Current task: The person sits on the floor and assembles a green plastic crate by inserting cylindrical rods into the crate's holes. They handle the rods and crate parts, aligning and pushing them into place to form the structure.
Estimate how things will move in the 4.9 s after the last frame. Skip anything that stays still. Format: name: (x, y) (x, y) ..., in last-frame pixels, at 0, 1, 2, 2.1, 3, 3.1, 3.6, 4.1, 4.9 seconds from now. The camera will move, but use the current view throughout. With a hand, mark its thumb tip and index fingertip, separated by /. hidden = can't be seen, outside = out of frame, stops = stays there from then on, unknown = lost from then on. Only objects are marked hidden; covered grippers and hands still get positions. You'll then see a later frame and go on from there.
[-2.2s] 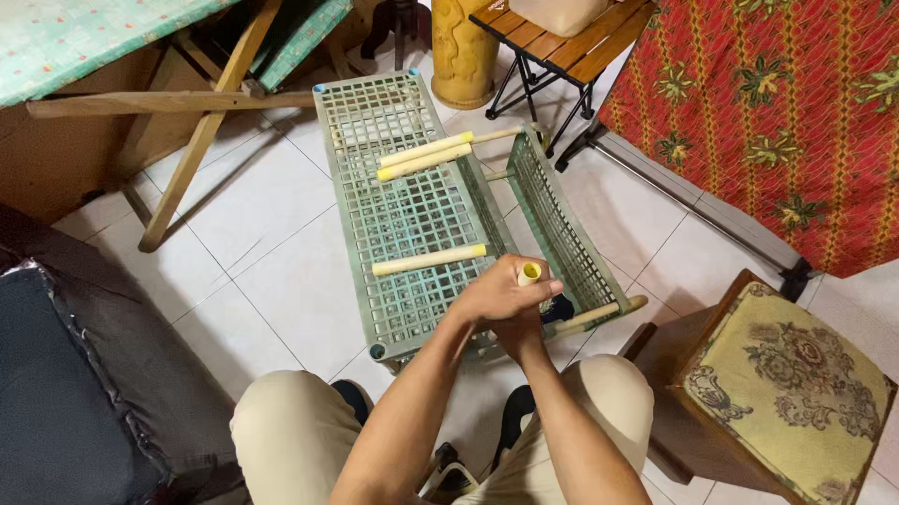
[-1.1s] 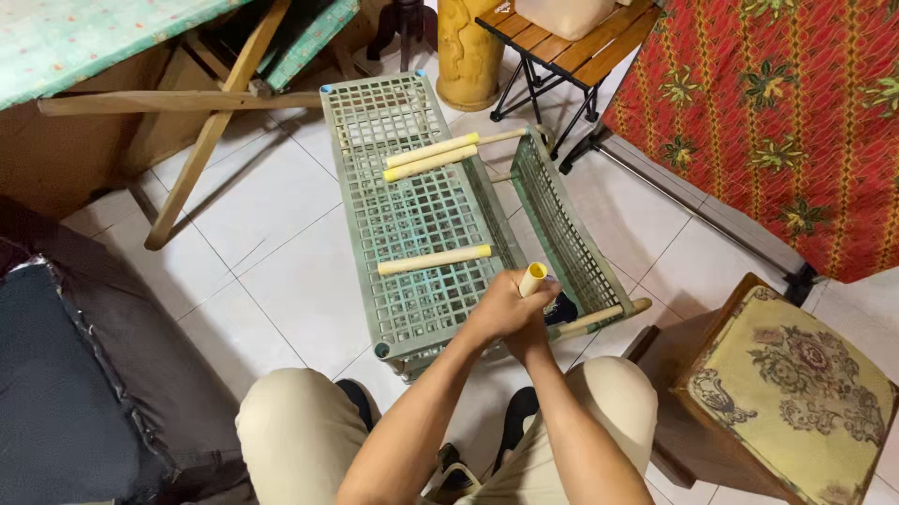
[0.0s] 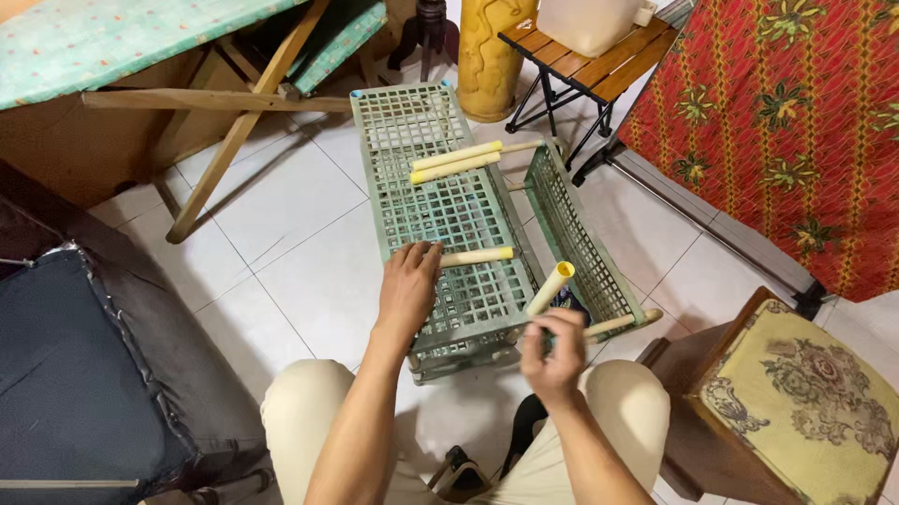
cream rod with yellow ends: (459, 258) (451, 269) (468, 266) (470, 265) (491, 247) (491, 248) (485, 253) (469, 272) (447, 294)
left hand: (435, 269)/(439, 242) (419, 278)/(425, 247) (402, 273)/(402, 268) (404, 272)/(402, 267) (422, 272)/(416, 266) (422, 273)/(413, 267) (407, 268)/(397, 256) (432, 283)/(434, 279) (452, 311)/(450, 285)
right hand: (534, 326)/(541, 320) (472, 281)/(463, 261) (479, 287)/(484, 263) (483, 285)/(486, 260) (487, 273)/(490, 256) (487, 272)/(486, 259) (485, 273)/(471, 262) (455, 298)/(454, 283) (442, 322)/(446, 304)

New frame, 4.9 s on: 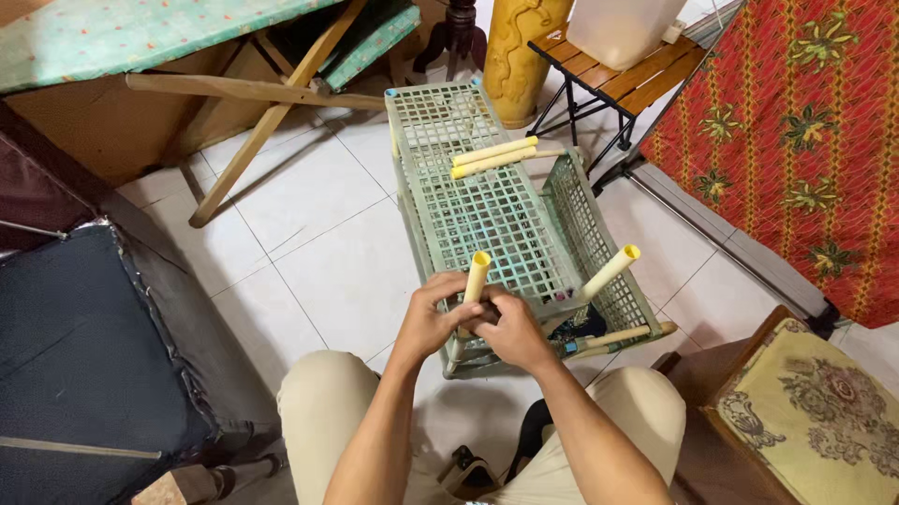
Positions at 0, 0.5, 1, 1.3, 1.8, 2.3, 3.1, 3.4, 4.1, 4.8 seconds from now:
cream rod with yellow ends: (472, 292) (475, 299) (467, 315) stops
left hand: (479, 309)/(477, 284) (483, 318)/(481, 292) (447, 272)/(434, 253) (450, 281)/(418, 255) (452, 278)/(440, 275) (450, 279)/(445, 272) (437, 269)/(432, 263) (447, 288)/(443, 256) (497, 291)/(485, 294) (493, 279)/(486, 287)
right hand: (467, 319)/(471, 302) (467, 332)/(464, 310) (454, 339)/(455, 317) (456, 348)/(461, 313) (441, 319)/(460, 332) (445, 302)/(460, 322) (442, 302)/(461, 323) (483, 344)/(473, 287) (482, 310)/(483, 283) (477, 310)/(478, 282)

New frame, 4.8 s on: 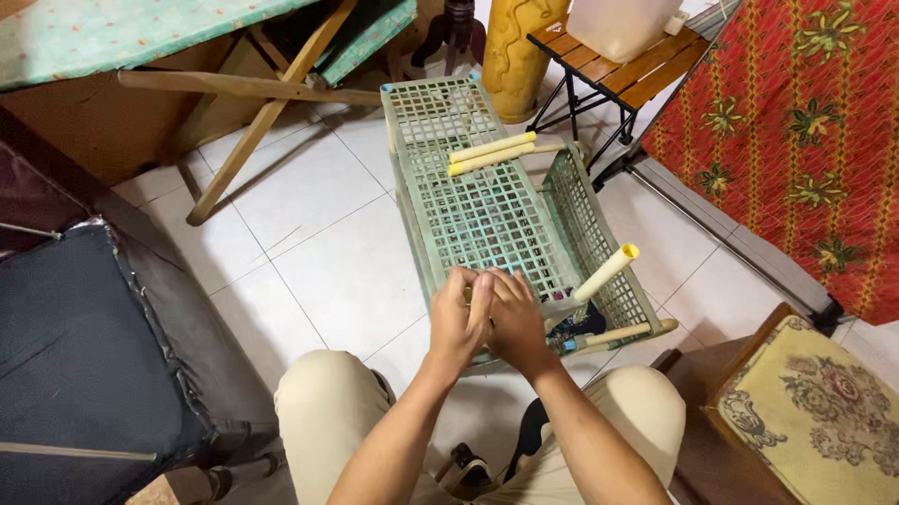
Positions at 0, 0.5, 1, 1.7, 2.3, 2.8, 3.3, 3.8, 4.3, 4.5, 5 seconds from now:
left hand: (489, 277)/(482, 284) (496, 296)/(478, 283) (492, 296)/(482, 305) (485, 294)/(480, 303) (488, 304)/(475, 300) (490, 312)/(488, 312) (488, 298)/(478, 302) (487, 302)/(484, 303) (490, 306)/(490, 307) (488, 306)/(476, 306) (490, 309)/(488, 311)

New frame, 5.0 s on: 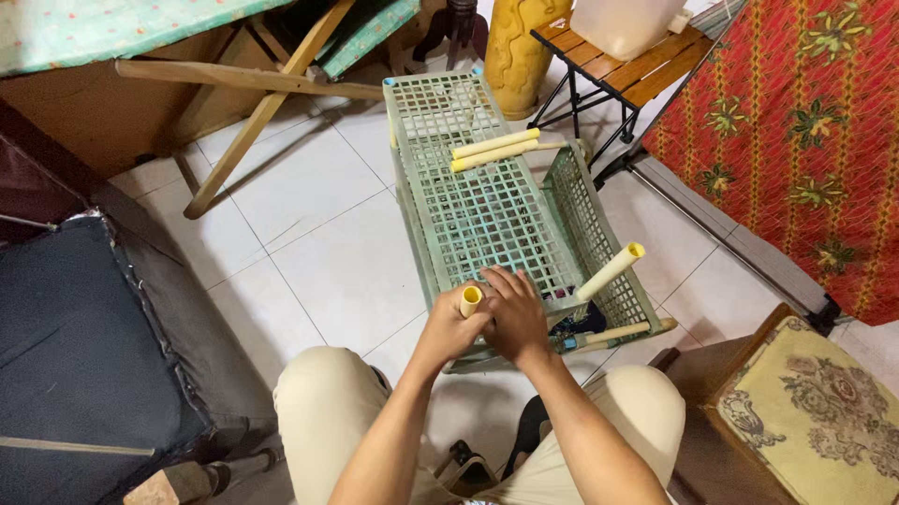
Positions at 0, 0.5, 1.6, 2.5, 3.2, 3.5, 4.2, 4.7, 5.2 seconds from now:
green plastic lattice rack: (475, 198) (470, 196) (470, 195) (471, 196) (469, 198) (470, 197) (466, 201) (459, 203) (450, 208)
cream rod with yellow ends: (468, 309) (465, 307) (464, 307) (465, 309) (421, 311) stops
left hand: (488, 306)/(486, 308) (487, 306)/(485, 310) (438, 285)/(431, 269) (449, 279)/(448, 281) (446, 280)/(444, 277) (454, 287)/(425, 267) (448, 289)/(423, 270) (425, 289)/(406, 273) (398, 285)/(394, 271)
right hand: (485, 313)/(478, 286) (481, 313)/(478, 285) (499, 322)/(476, 273) (440, 302)/(448, 312) (509, 300)/(503, 288) (505, 297)/(498, 286) (489, 290)/(483, 276) (481, 321)/(473, 307) (580, 311)/(576, 308)

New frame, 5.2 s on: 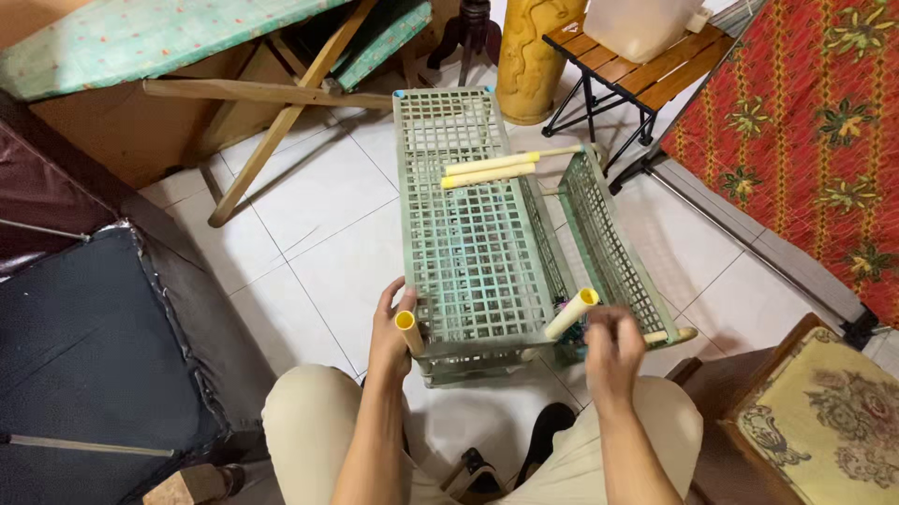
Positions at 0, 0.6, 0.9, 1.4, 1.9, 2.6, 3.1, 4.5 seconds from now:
green plastic lattice rack: (464, 216) (462, 215) (461, 212) (455, 208) (449, 208) (436, 210) (436, 212) (435, 224)
pair of cream rods with yellow ends: (489, 170) (489, 170) (489, 170) (489, 170) (489, 170) (489, 170) (489, 170) (466, 165)
left hand: (411, 292)/(408, 278) (438, 327)/(397, 302) (424, 317)/(396, 293) (405, 306)/(375, 290) (428, 334)/(405, 341) (478, 339)/(448, 313) (479, 353)/(467, 311) (479, 296)/(470, 271)
right hand: (596, 321)/(591, 318) (542, 287)/(544, 273) (538, 288)/(543, 273) (523, 287)/(527, 272) (516, 291)/(514, 277) (484, 305)/(495, 285) (485, 309)/(491, 293) (481, 219)/(485, 186)

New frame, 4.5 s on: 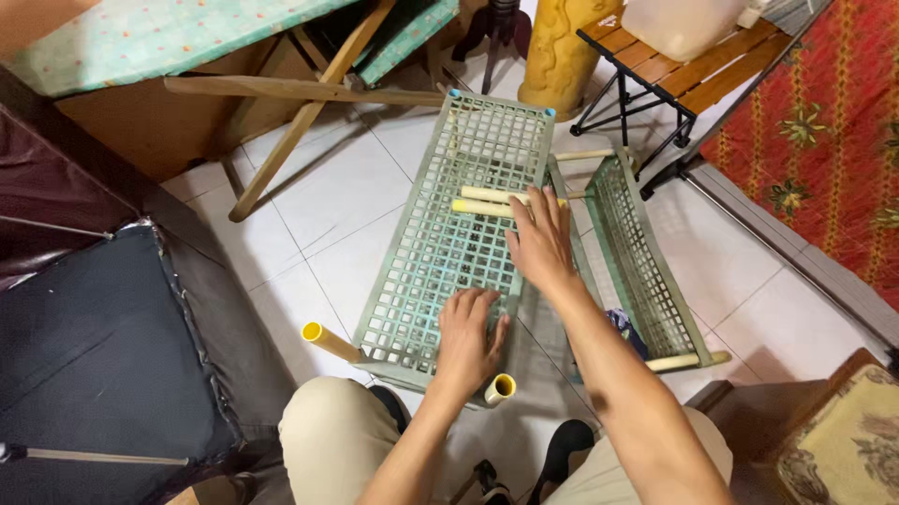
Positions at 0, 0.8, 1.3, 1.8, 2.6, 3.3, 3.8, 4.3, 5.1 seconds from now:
green plastic lattice rack: (458, 236) (457, 234) (463, 234) (464, 231) (439, 223) (437, 220) (438, 223) (437, 228) (428, 243)
pair of cream rods with yellow ends: (506, 203) (507, 227) (544, 273) (549, 280) (502, 286) (519, 254) (521, 251) (515, 260) (550, 259)
left hand: (504, 319)/(496, 293) (495, 335)/(488, 310) (454, 369)/(439, 346) (509, 390)/(488, 368) (433, 372)/(409, 347) (467, 325)/(468, 317) (453, 312)/(471, 294) (434, 310)/(452, 296) (363, 314)/(378, 300)
right hand: (508, 233)/(513, 198) (508, 242)/(517, 214) (518, 265)/(528, 261) (514, 271)/(520, 268) (472, 272)/(479, 266) (492, 247)/(503, 239) (491, 246)/(498, 240) (486, 255)/(489, 250) (524, 244)/(531, 242)

